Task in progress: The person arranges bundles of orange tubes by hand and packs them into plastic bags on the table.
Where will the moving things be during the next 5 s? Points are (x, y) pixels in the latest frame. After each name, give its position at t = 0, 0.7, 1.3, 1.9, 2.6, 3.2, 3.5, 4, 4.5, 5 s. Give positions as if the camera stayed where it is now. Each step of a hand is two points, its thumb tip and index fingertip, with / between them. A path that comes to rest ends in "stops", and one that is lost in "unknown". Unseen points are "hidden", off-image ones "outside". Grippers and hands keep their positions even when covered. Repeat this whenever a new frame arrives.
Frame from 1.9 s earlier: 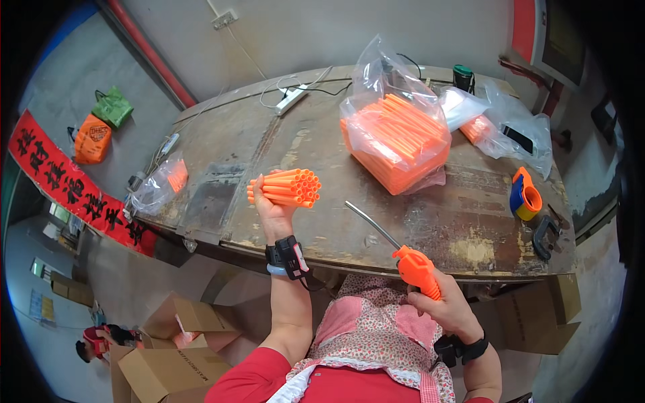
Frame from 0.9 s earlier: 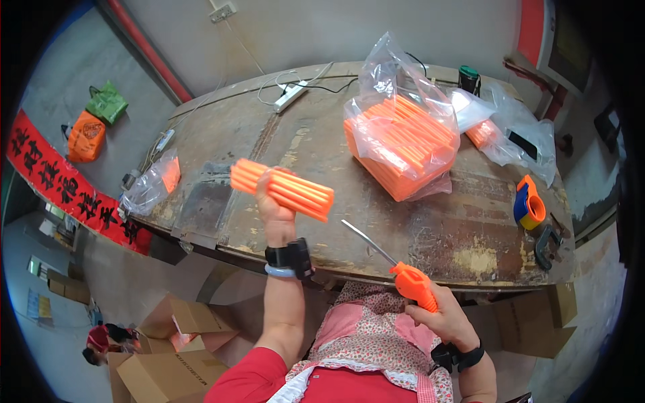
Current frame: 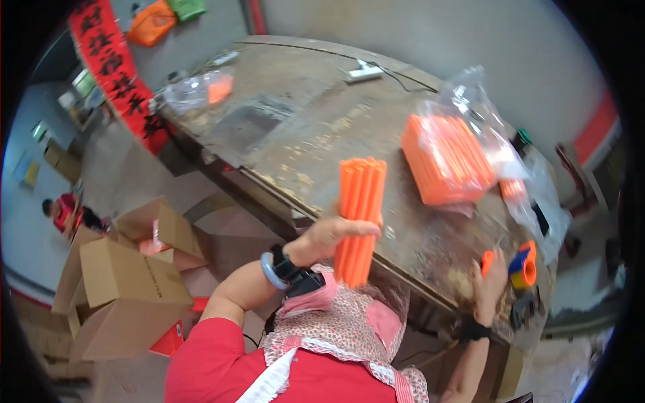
bundle of orange tubes: (359, 220) (396, 198) (391, 194) (389, 194) (370, 205) (353, 223) (388, 173) (388, 195) (388, 196) (392, 203)
orange air blow gun: (488, 262) (495, 277) stops
left hand: (376, 229)/(379, 204) (395, 221)/(393, 175) (389, 218)/(386, 175) (386, 217)/(384, 174) (379, 222)/(384, 197) (378, 182)/(385, 235) (380, 195)/(384, 175) (388, 218)/(398, 191) (390, 216)/(400, 189) (406, 200)/(403, 189)
right hand: (478, 265)/(497, 248) (378, 214)/(390, 189) (378, 207)/(383, 191) (375, 209)/(386, 182) (372, 223)/(403, 175) (372, 241)/(376, 212) (369, 205)/(380, 185) (366, 220)/(372, 202) (367, 221)/(372, 205) (370, 238)/(373, 218)

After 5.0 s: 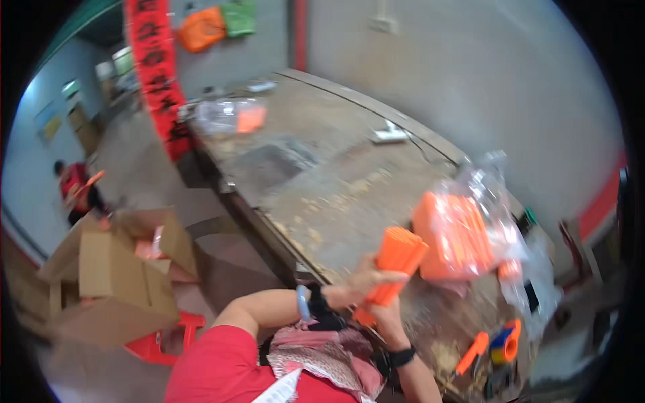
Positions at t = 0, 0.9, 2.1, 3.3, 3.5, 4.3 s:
bundle of orange tubes: (391, 274) (355, 282) (387, 287) (383, 234) (362, 218) (303, 201)
clear plastic bag with a few orange tubes: (230, 116) (230, 116) (230, 116) (247, 88) (262, 107) (268, 168)
left hand: (405, 275)/(404, 263) (339, 258)/(336, 242) (171, 235)/(168, 234) (247, 91)/(251, 85) (257, 102)/(265, 91) (245, 170)/(246, 155)
right hand: (364, 302)/(370, 283) (330, 290)/(330, 283) (371, 299)/(359, 283) (318, 205)/(327, 212) (297, 180)/(308, 186) (267, 174)/(268, 182)

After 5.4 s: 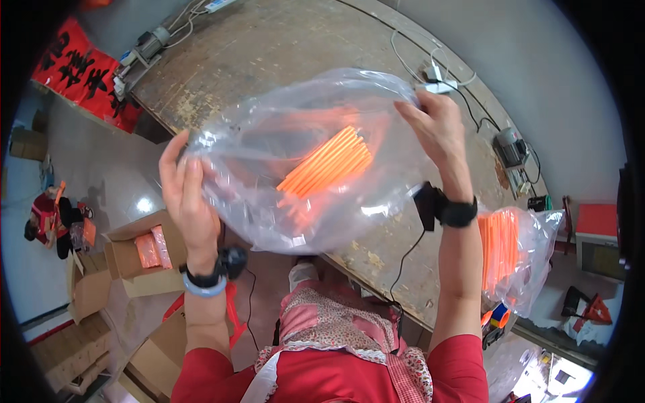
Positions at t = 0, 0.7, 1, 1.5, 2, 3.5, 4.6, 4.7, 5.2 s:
bundle of orange tubes: (326, 163) (330, 178) (330, 178) (330, 178) (330, 178) (330, 178) (330, 178) (330, 178) hidden
clear plastic bag with a few orange tubes: (307, 161) (325, 187) stops
single orange tube: hidden hidden hidden hidden (386, 233) hidden hidden hidden (420, 348)
left hand: (194, 159)/(186, 133) (235, 284)/(233, 276) (259, 308)/(257, 303) (302, 326)/(301, 322) (307, 331)/(305, 327) (296, 352)/(303, 354) (282, 325)/(282, 328) (278, 317)/(278, 319) (374, 319)/(375, 307)
right hand: (400, 105)/(410, 111) (339, 325)/(337, 318) (350, 298)/(349, 296) (385, 258)/(388, 254) (395, 262)/(397, 259) (393, 299)/(392, 296) (384, 360)/(384, 358) (380, 359)/(379, 357) (427, 358)/(425, 348)

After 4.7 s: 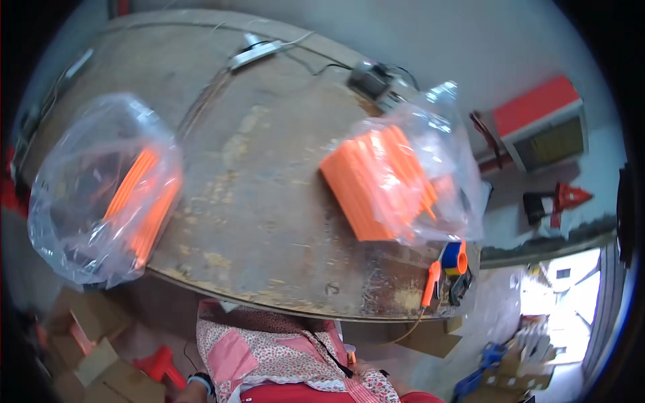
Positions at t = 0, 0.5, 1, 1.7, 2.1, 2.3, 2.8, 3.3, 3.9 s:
single orange tube: hidden (365, 346) (265, 259) (254, 296) (253, 292) (259, 282) (302, 99) (317, 69) (309, 75)
left hand: (212, 366)/(215, 368) (257, 336)/(253, 321) (304, 292)/(305, 284) (266, 296)/(272, 274) (270, 294)/(278, 273) (280, 286)/(288, 267) (431, 204)/(451, 206) (356, 145)/(357, 145) (341, 136)/(341, 133)
right hand: (347, 369)/(346, 367) (370, 358)/(358, 348) (406, 308)/(431, 286) (406, 308)/(419, 292) (410, 307)/(422, 293) (412, 304)/(424, 289) (412, 279)/(431, 272) (410, 283)/(427, 276) (410, 291)/(422, 281)

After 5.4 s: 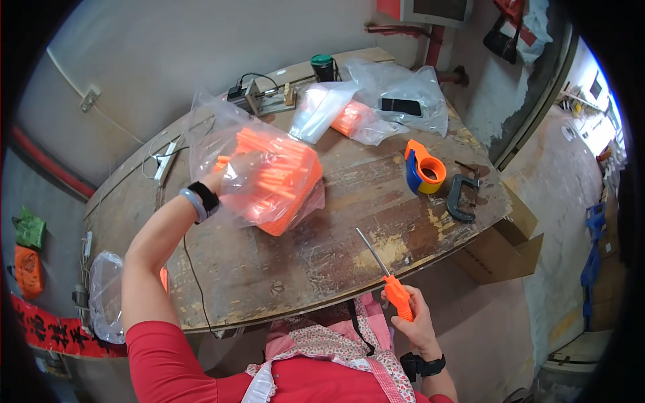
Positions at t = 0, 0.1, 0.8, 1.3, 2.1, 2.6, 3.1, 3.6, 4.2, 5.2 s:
orange air blow gun: (397, 294) (396, 295) (399, 314) (455, 341) (446, 356) (455, 345) (464, 329) (383, 340) (332, 318) (332, 318)
bundle of orange tubes: (258, 164) (260, 159) (223, 144) (329, 169) (389, 179) (368, 187) (380, 186) (325, 285) (291, 348) (268, 345)
left hand: (256, 189)/(269, 160) (256, 187)/(272, 161) (232, 146)/(231, 126) (340, 171)/(370, 166) (408, 191)/(401, 158) (352, 157)/(358, 147) (375, 159)/(375, 146) (338, 294)/(348, 266) (300, 365)/(296, 342) (284, 359)/(274, 331)
right hand: (392, 319)/(397, 294) (393, 320)/(397, 289) (394, 336)/(392, 314) (432, 360)/(432, 354) (436, 372)/(439, 348) (444, 361)/(445, 343) (449, 349)/(452, 330) (387, 350)/(381, 330) (287, 371)/(267, 343) (258, 368)/(238, 344)

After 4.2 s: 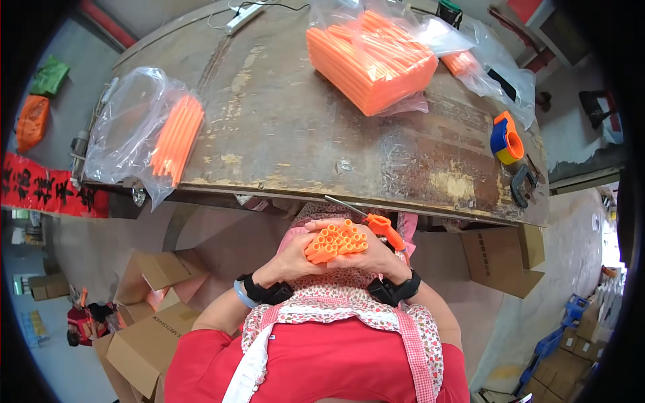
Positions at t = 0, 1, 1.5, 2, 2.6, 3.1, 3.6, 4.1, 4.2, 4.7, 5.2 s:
bundle of orange tubes: (336, 243) (326, 225) (302, 132) (308, 127) (310, 115) (312, 140) (326, 110) (321, 121) (323, 123) (326, 126) (306, 116)
left hand: (330, 268)/(337, 239) (329, 252)/(331, 213) (316, 150)/(300, 118) (319, 155)/(309, 128) (324, 146)/(317, 121) (319, 161)/(327, 148) (287, 97)/(313, 126) (332, 137)/(330, 113) (334, 140)/(331, 114) (338, 142)/(334, 119) (322, 134)/(309, 103)
right hand: (329, 268)/(315, 225) (312, 251)/(295, 210) (288, 154)/(282, 92) (290, 145)/(285, 93) (297, 130)/(297, 91) (331, 149)/(298, 121) (319, 150)/(322, 116) (309, 162)/(306, 141) (311, 165)/(308, 139) (312, 169)/(307, 144) (380, 247)/(389, 237)

